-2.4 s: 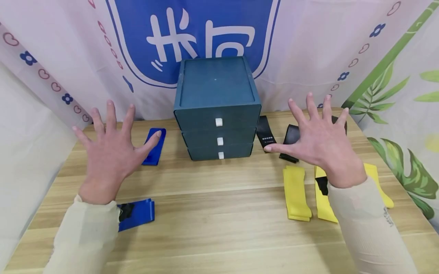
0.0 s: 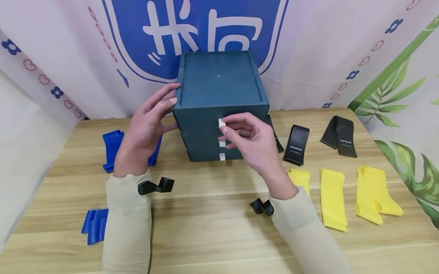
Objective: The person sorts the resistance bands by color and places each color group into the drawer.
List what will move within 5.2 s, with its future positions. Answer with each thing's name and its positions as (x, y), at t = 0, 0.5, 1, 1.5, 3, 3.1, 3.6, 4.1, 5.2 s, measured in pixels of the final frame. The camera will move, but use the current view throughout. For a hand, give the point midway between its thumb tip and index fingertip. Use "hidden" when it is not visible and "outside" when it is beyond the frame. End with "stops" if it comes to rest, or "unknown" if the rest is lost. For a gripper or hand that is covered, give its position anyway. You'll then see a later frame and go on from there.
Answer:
teal plastic drawer with white handle: (220, 119) (220, 118) (222, 126) (223, 143) (224, 149) stops
yellow resistance band: (300, 180) (300, 180) (300, 180) (300, 180) (300, 180) (300, 180) (304, 202) (302, 202) (303, 196)
right hand: (217, 126) (216, 126) (218, 138) (220, 167) (286, 168) (290, 166) (288, 174) (288, 176) (295, 172)

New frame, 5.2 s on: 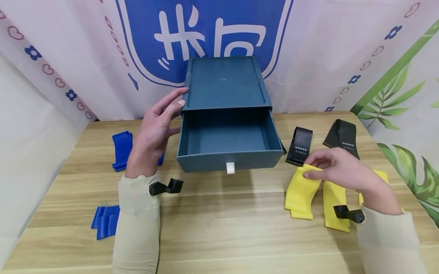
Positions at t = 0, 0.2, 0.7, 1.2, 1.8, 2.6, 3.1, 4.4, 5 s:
yellow resistance band: (303, 191) (303, 166) (310, 80) (255, 99) (196, 118) (197, 120) (211, 129) (237, 140) (237, 140)
right hand: (297, 173) (302, 152) (314, 60) unknown

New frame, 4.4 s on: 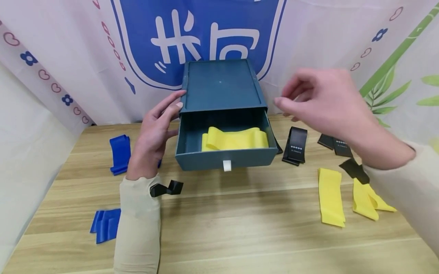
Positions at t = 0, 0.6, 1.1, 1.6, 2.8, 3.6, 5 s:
yellow resistance band: (331, 196) (331, 196) (331, 196) (330, 196) (323, 185) (318, 166) (232, 96)
right hand: (272, 104) (316, 143) (324, 164) (323, 175) (321, 168) (316, 157) (230, 79)

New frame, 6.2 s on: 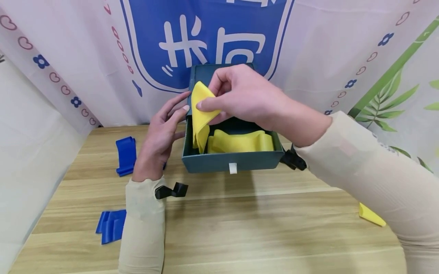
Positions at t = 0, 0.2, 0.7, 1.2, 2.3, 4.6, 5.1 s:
yellow resistance band: (202, 116) (202, 120) (197, 119) (215, 129) (229, 142) stops
yellow resistance band: (370, 215) (370, 215) (370, 215) (370, 215) (370, 215) hidden (367, 186)
right hand: (198, 105) (198, 110) (193, 109) (221, 115) (304, 104) unknown

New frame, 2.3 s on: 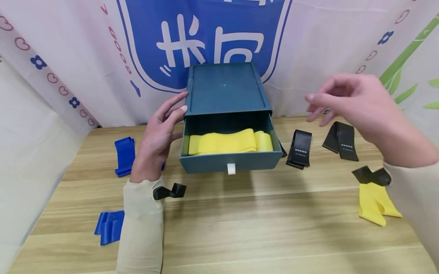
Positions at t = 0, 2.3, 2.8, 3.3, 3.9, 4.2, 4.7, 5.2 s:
yellow resistance band: (376, 202) hidden (366, 186) (360, 174) (345, 167) (346, 155) (334, 117) (286, 92)

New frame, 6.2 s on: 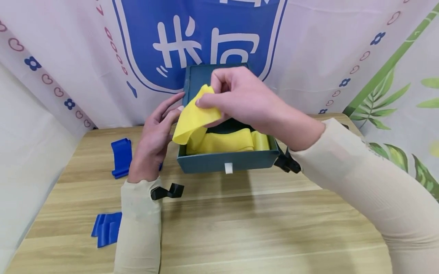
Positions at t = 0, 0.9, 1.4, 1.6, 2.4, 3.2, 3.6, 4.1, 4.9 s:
teal plastic drawer with white handle: (228, 156) (228, 156) (228, 156) (228, 156) (228, 156) (227, 144) (225, 126) (224, 123) (225, 123)
yellow resistance band: (195, 118) (230, 134) (233, 136) (233, 136) (236, 131) (236, 131) hidden hidden hidden
right hand: (203, 103) (243, 125) (248, 122) (252, 118) (253, 156) (221, 159) (219, 137) (218, 131) (217, 150)

